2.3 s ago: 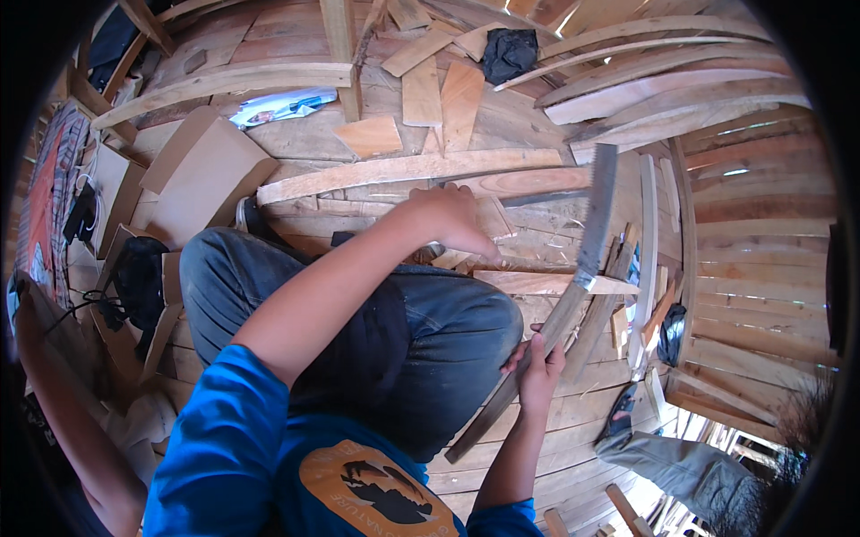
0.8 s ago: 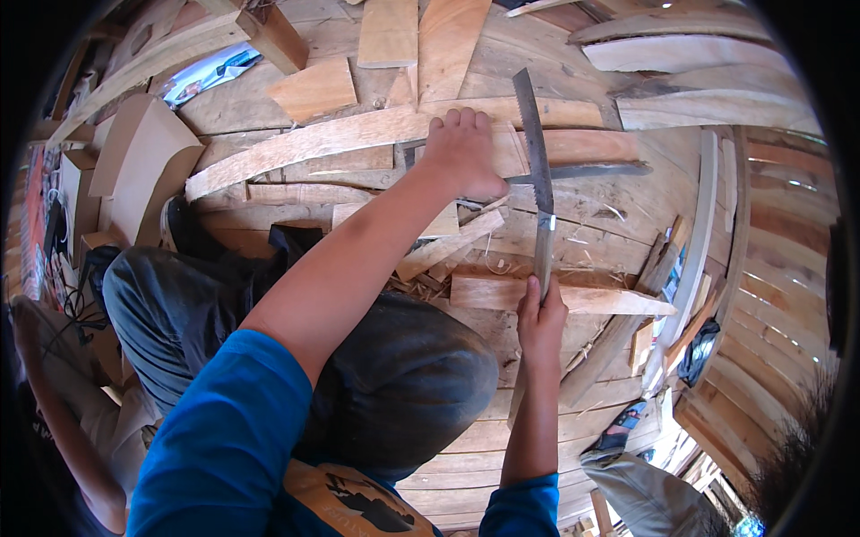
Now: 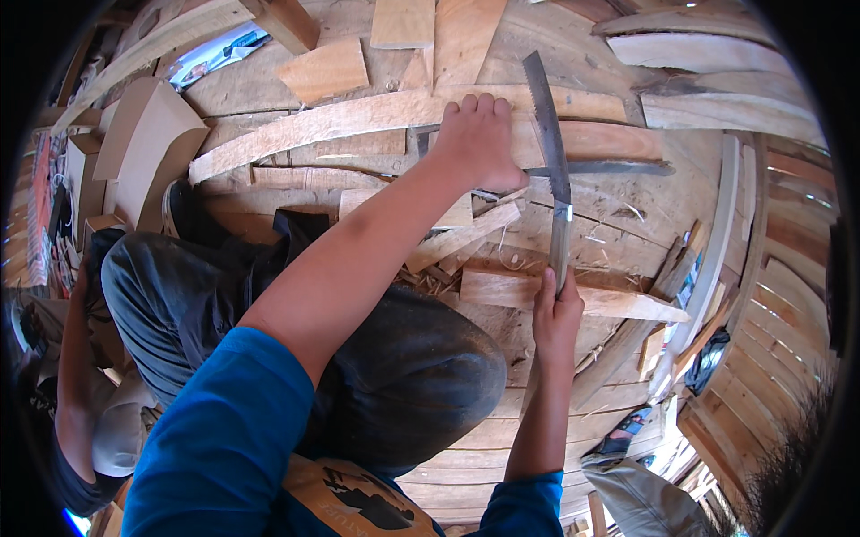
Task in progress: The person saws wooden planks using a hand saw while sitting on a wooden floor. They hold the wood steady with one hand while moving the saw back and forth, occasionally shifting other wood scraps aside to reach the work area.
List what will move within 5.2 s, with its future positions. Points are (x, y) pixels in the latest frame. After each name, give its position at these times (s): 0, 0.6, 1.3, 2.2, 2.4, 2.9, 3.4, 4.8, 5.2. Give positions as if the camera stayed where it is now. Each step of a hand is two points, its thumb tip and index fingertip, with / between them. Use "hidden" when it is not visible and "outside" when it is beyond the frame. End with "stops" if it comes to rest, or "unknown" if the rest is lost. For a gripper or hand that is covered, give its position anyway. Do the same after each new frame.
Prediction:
hand saw with long wooden handle: (562, 215) (559, 196) (560, 234) (563, 230) (564, 220) (566, 182) (558, 186) (560, 225) (565, 230)
right hand: (548, 271)/(544, 275) (547, 255)/(549, 262) (541, 285)/(544, 287) (538, 289)/(542, 292) (542, 275)/(544, 275) (546, 244)/(549, 248) (541, 254)/(546, 253) (539, 284)/(542, 285) (544, 290)/(546, 290)

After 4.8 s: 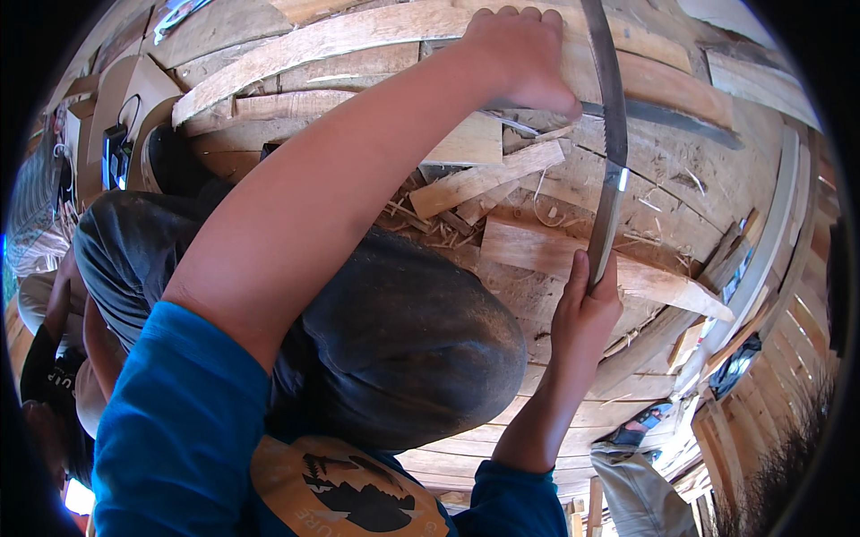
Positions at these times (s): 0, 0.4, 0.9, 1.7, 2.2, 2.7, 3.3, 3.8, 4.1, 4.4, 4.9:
hand saw with long wooden handle: (614, 179) (620, 186) (617, 208) (613, 163) (614, 214) (615, 172) (618, 166) (618, 168) (622, 148) (614, 212) (620, 169)
right hand: (582, 250)/(584, 250) (587, 257)/(589, 258) (586, 271)/(588, 275) (585, 240)/(592, 240) (581, 272)/(583, 277) (580, 243)/(585, 239) (584, 239)/(587, 241) (582, 256)/(584, 261) (589, 236)/(592, 239) (572, 281)/(575, 282) (586, 235)/(587, 238)

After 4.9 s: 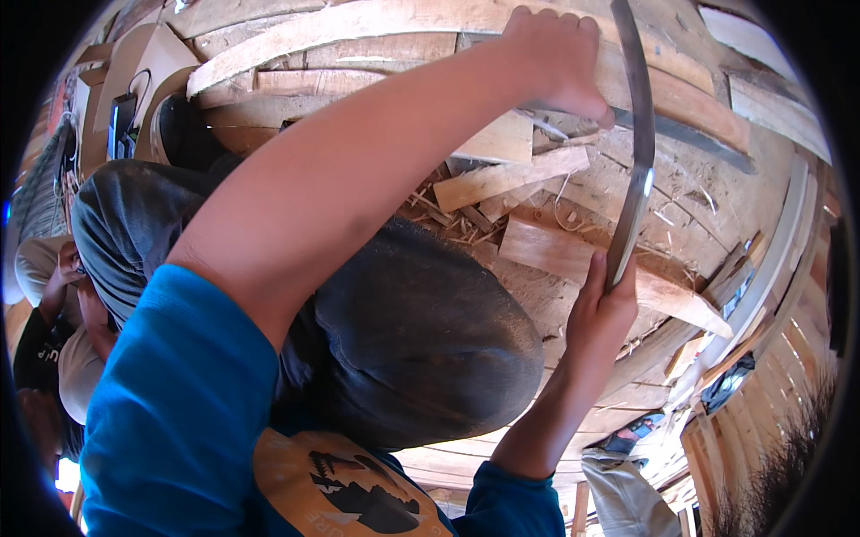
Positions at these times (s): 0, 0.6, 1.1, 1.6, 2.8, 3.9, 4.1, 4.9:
hand saw with long wooden handle: (641, 181) (648, 166) (639, 176) (634, 178) (638, 240) (610, 265) (549, 328) (589, 383)
small flat wooden board: (575, 72) (582, 73) (581, 81) (578, 84) (583, 84) (442, 49) (361, 83) outside
left hand: (599, 105)/(577, 32) (604, 111)/(584, 38) (603, 118)/(585, 42) (590, 121)/(580, 48) (603, 122)/(588, 45) (511, 91)/(500, 92) (358, 93)/(424, 175) unknown
right hand: (603, 242)/(603, 245) (612, 244)/(614, 248) (602, 252)/(604, 259) (594, 256)/(592, 261) (595, 305)/(592, 308) (563, 355)/(566, 364) (484, 392)/(500, 390) (487, 406)/(471, 425)

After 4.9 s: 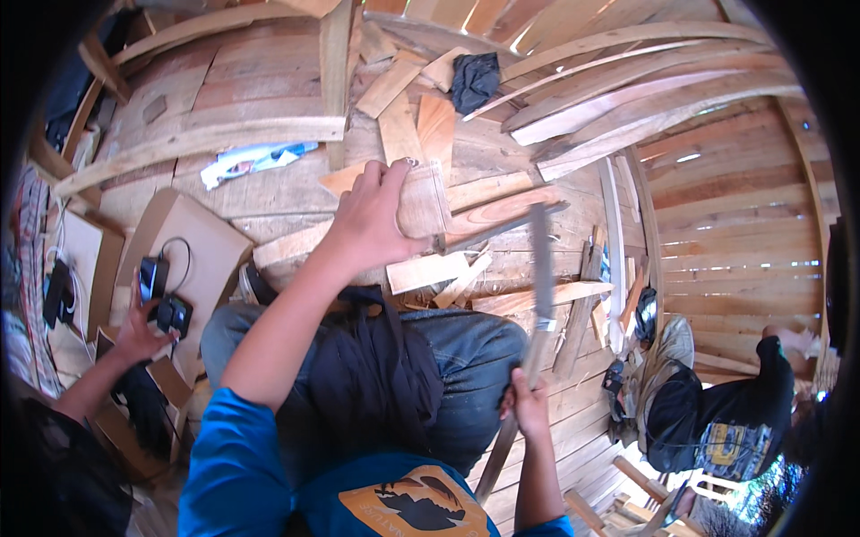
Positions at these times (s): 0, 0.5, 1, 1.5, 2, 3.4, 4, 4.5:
small flat wooden board: (414, 201) (420, 218) (414, 258) (424, 297) (450, 378) (449, 422) (451, 303) (467, 233)
left hand: (420, 239)/(406, 165) (422, 251)/(411, 179) (457, 251)/(421, 201) (464, 268)/(439, 244) (487, 334)/(480, 347) (457, 433)/(484, 418) (460, 323)/(477, 288) (459, 245)/(470, 206)

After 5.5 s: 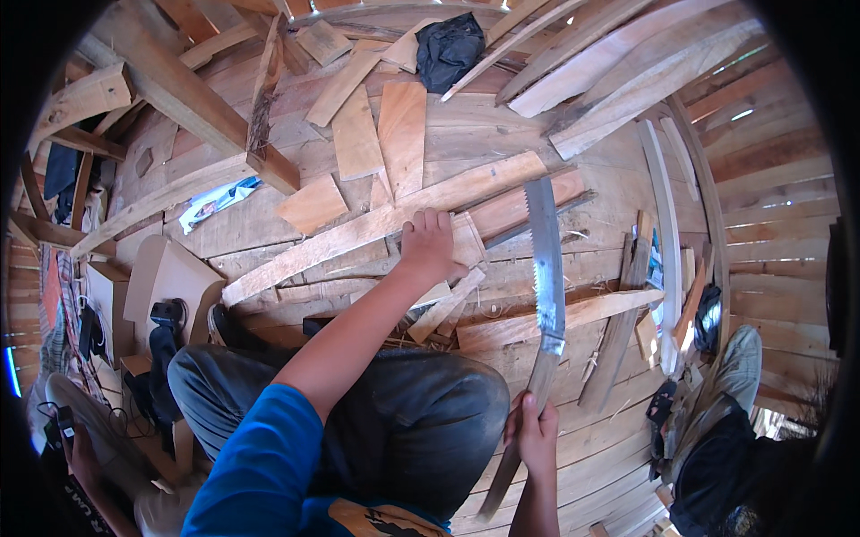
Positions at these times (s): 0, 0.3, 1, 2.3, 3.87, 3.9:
hand saw with long wooden handle: (551, 346) (520, 303) (520, 277) (507, 251) (524, 273) (526, 276)
left hand: (463, 271)/(440, 223) (466, 268)/(444, 222) (465, 263)/(447, 223) (467, 261)/(451, 218) (478, 250)/(449, 210) (478, 251)/(449, 211)
right hand: (520, 396)/(513, 410) (521, 346)/(525, 353) (526, 324)/(533, 327) (519, 303)/(528, 310) (532, 322)/(538, 328) (533, 327)/(539, 333)

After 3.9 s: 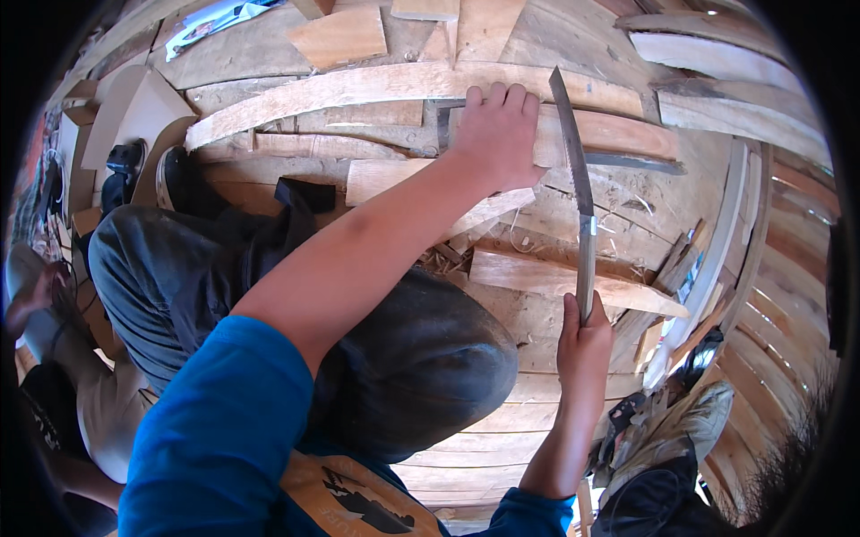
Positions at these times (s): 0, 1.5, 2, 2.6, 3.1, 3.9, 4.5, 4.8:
hand saw with long wooden handle: (587, 227) (583, 173) (585, 170) (589, 162) (593, 198) (600, 206) (601, 227) (590, 183)
right hand: (571, 292)/(572, 301) (577, 244)/(579, 251) (576, 248)/(580, 260) (579, 234)/(585, 244) (574, 272)/(580, 279) (583, 273)/(585, 285) (583, 292)/(583, 305) (581, 254)/(586, 267)

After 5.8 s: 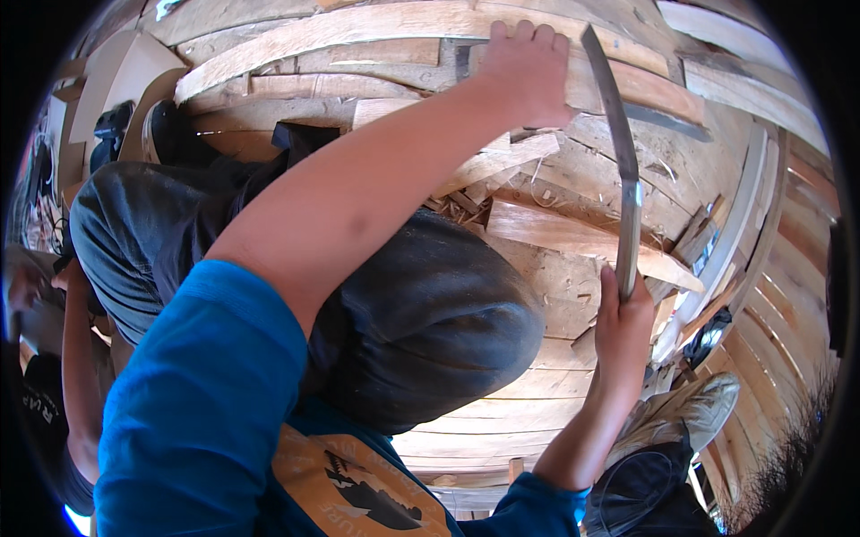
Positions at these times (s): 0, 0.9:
hand saw with long wooden handle: (630, 195) (634, 160)
right hand: (608, 266)/(610, 281) (617, 237)/(618, 250)

